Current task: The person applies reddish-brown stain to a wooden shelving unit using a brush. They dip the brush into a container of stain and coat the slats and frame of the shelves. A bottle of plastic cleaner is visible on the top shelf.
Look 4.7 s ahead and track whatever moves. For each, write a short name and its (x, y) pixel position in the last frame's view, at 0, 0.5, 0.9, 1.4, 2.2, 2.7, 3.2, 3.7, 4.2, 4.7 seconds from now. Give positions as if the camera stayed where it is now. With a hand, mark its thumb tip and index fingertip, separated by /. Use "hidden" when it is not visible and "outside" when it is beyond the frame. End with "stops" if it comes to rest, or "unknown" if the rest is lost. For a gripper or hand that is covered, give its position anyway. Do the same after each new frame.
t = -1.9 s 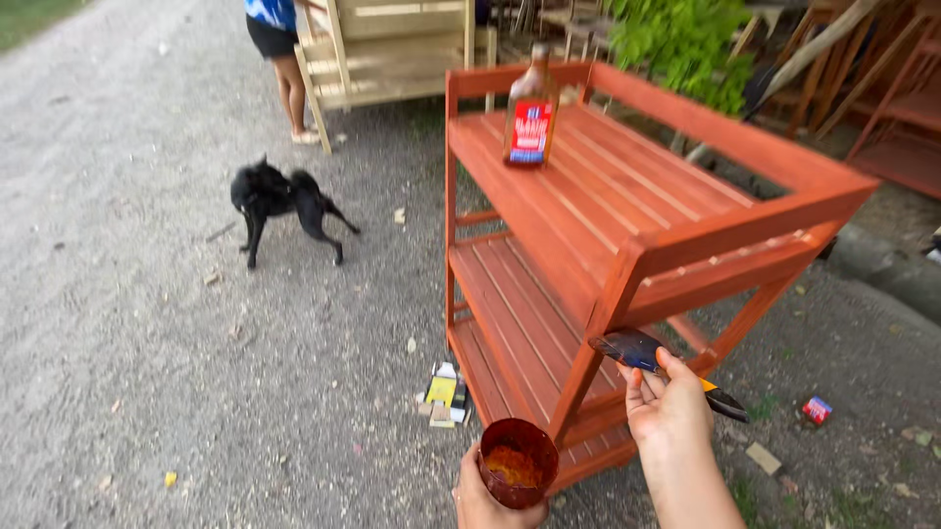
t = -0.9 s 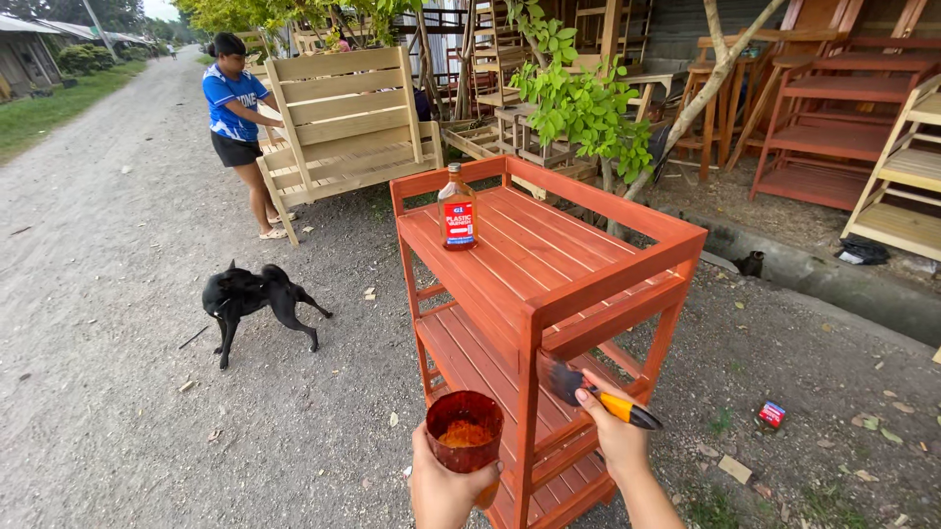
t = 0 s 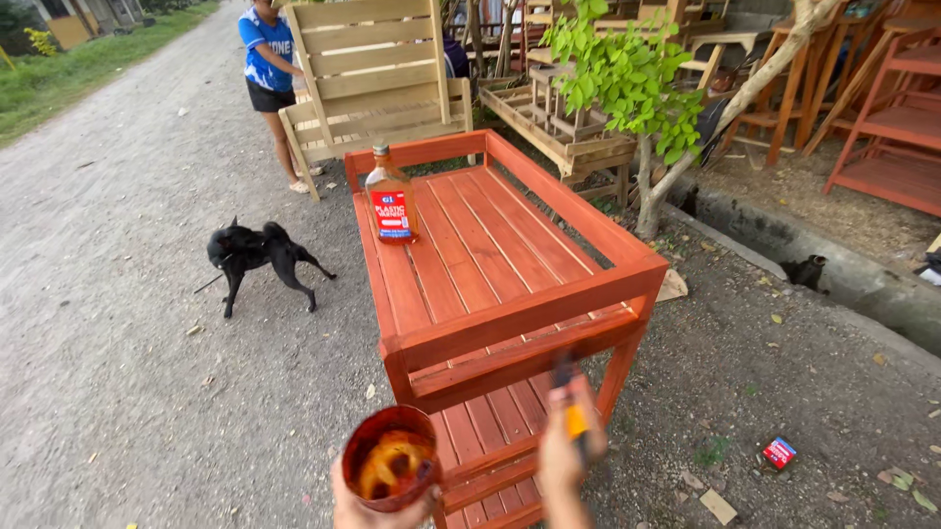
dark red plastic stain cup: (391, 460) (385, 450) (346, 469) (280, 463) (217, 399) (225, 328) (259, 288) (295, 281) (317, 311) (332, 320)
paintbrush with yellow and black handle: (570, 404) (607, 396) (549, 428) (446, 488) (314, 399) (300, 331) (325, 336) (364, 392) (319, 320) (322, 324)
left hand: (433, 484)/(375, 436) (431, 475)/(366, 435) (390, 490)/(328, 457) (316, 488)/(269, 447) (238, 431)/(206, 383) (245, 353)/(219, 316) (262, 308)/(261, 268) (293, 302)/(297, 263) (309, 337)/(321, 283) (318, 349)/(340, 293)
right hand: (559, 393)/(579, 378) (593, 395)/(604, 378) (535, 419)/(555, 401) (427, 478)/(455, 456) (314, 387)/(328, 390) (321, 337)/(314, 328) (331, 340)/(342, 335) (366, 397)/(378, 393) (312, 317)/(328, 308) (316, 320)/(333, 317)

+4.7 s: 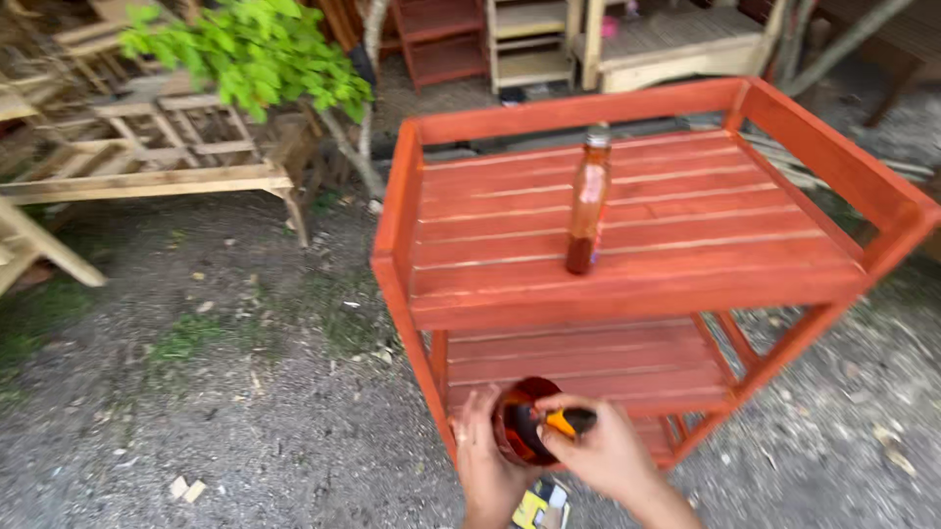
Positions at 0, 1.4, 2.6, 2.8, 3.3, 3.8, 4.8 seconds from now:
dark red plastic stain cup: (525, 422) (505, 360) (504, 337) (501, 337) (493, 335) (490, 337) (500, 348)
paintbrush with yellow and black handle: (553, 422) (632, 362) (602, 339) (599, 338) (594, 333) (609, 340) (745, 352)
left hand: (553, 459)/(495, 394) (529, 374)/(482, 358) (530, 349)/(483, 324) (531, 351)/(477, 323) (521, 349)/(474, 326) (518, 349)/(468, 328) (522, 368)/(483, 345)
right hand: (543, 430)/(540, 408) (623, 355)/(632, 357) (604, 328)/(602, 324) (607, 327)/(601, 328) (613, 326)/(597, 317) (601, 334)/(603, 330) (726, 352)/(752, 343)

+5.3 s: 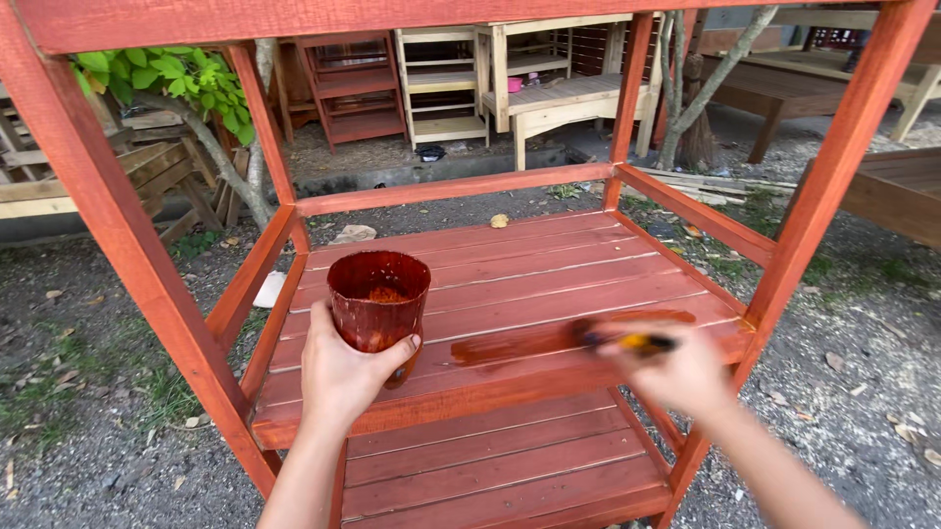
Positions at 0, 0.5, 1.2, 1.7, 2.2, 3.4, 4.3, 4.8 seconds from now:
dark red plastic stain cup: (379, 303) (416, 294) (482, 295) (526, 306) (550, 315) (293, 303) (233, 472) (238, 480)
paintbrush with yellow and black handle: (625, 339) (566, 342) (703, 301) (705, 323) (582, 291) (562, 302) (521, 307) (420, 327)
left hand: (414, 341)/(350, 307) (451, 335)/(384, 291) (519, 338)/(456, 289) (540, 354)/(486, 283) (558, 357)/(534, 278) (335, 347)/(257, 299) (296, 478)/(197, 471) (295, 490)/(194, 480)
right hand: (600, 356)/(597, 332) (556, 360)/(553, 335) (682, 301)/(687, 290) (693, 327)/(698, 309) (561, 323)/(558, 305) (542, 324)/(533, 310) (510, 333)/(488, 319) (413, 354)/(386, 347)

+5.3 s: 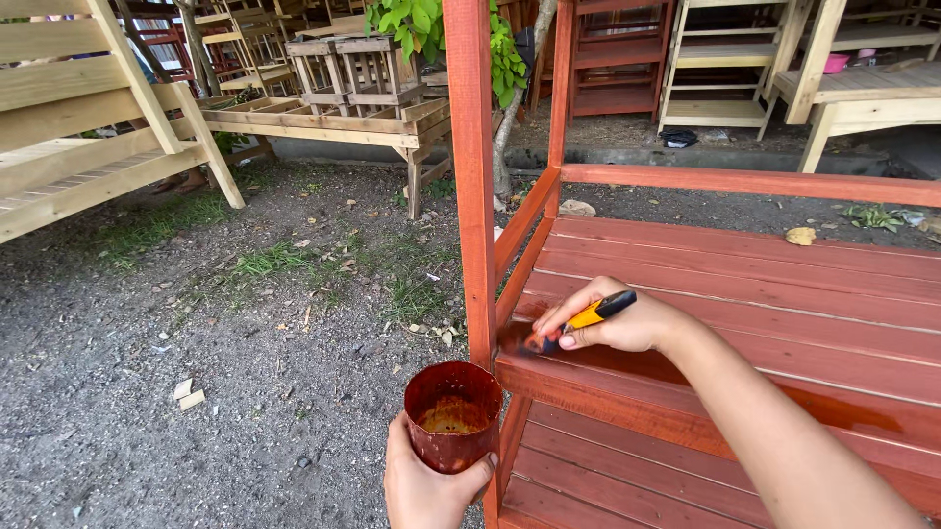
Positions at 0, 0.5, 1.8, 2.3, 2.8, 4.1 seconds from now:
dark red plastic stain cup: (453, 417) (463, 414) (492, 416) (480, 412) (479, 412) (699, 441)
paintbrush with yellow and black handle: (573, 322) (543, 310) (923, 433) (629, 343) (635, 364) outside
left hand: (494, 450)/(418, 394) (502, 447)/(427, 392) (532, 457)/(458, 397) (524, 455)/(452, 395) (520, 452)/(452, 397) (716, 512)/(635, 381)
right hand: (568, 345)/(546, 332) (543, 337)/(527, 321) (842, 438)/(836, 410) (606, 335)/(615, 337) (617, 354)/(628, 357) outside

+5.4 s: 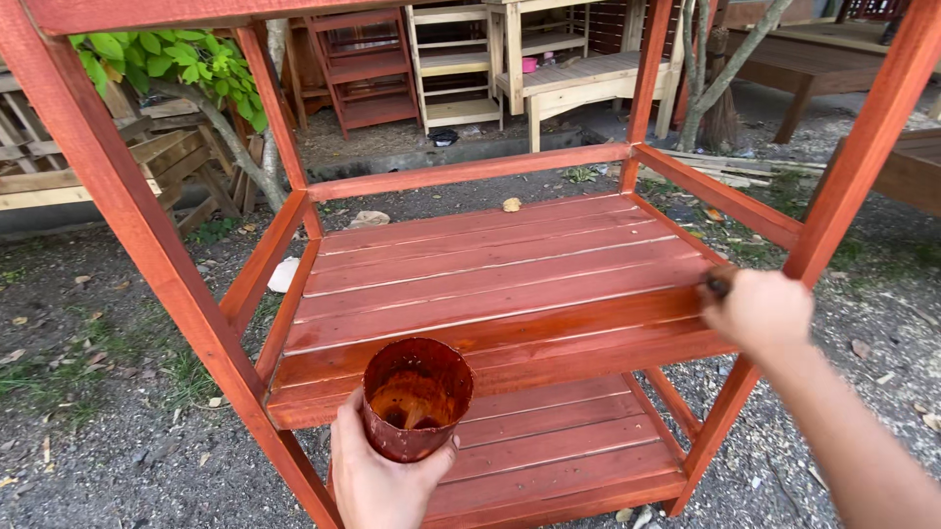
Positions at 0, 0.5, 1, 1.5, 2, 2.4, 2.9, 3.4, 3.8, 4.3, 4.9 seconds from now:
dark red plastic stain cup: (415, 398) (488, 394) (513, 393) (495, 403) (395, 415) (430, 405) (419, 396) (486, 393) (541, 391) (546, 383) (521, 386)
paintbrush with yellow and black handle: (716, 287) (741, 297) (553, 355) (692, 299) (500, 317) (776, 293) (585, 370) (714, 320) (770, 319) (771, 317) (751, 269)
left hand: (455, 436)/(363, 382) (511, 446)/(435, 365) (532, 441)/(477, 348) (522, 451)/(444, 375) (439, 448)/(349, 397) (468, 441)/(380, 382) (464, 433)/(375, 377) (519, 435)/(435, 366) (574, 436)/(488, 355) (580, 432)/(493, 348) (550, 437)/(464, 358)
right hand: (705, 294)/(714, 283) (715, 296)/(728, 283) (529, 379)/(523, 362) (673, 295)/(677, 289) (492, 321)/(493, 313) (751, 287)/(759, 279) (568, 378)/(573, 355) (715, 333)/(712, 308) (749, 322)/(751, 298) (760, 332)/(749, 306) (733, 278)/(736, 259)

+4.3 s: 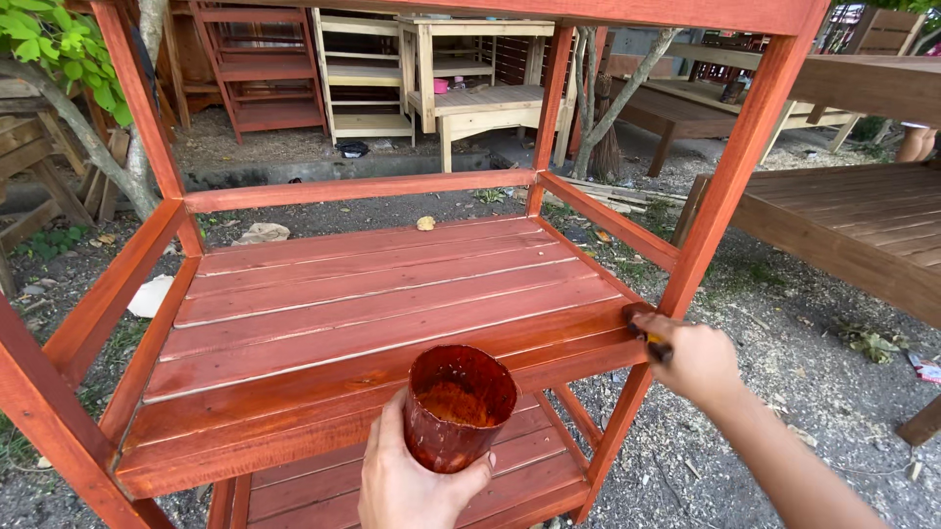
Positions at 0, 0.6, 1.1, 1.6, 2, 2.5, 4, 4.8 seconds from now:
dark red plastic stain cup: (457, 408) (433, 413) (398, 428) (358, 432) (238, 463) (214, 472) outside (194, 435)
paintbrush with yellow and black handle: (648, 334) (633, 291) (604, 315) (569, 354) (460, 362) (581, 313) (240, 394) (460, 349)
left hand: (490, 455)/(403, 376) (461, 464)/(373, 387) (435, 471)/(343, 402) (399, 470)/(305, 407) (299, 491)/(211, 445) (281, 499)/(169, 466) outside (250, 468)/(129, 424)
right hand: (640, 347)/(632, 324) (619, 299)/(621, 283) (592, 328)/(592, 307) (582, 356)/(571, 326) (458, 374)/(448, 351) (572, 326)/(573, 306) (216, 422)/(178, 409) (447, 368)/(443, 346)

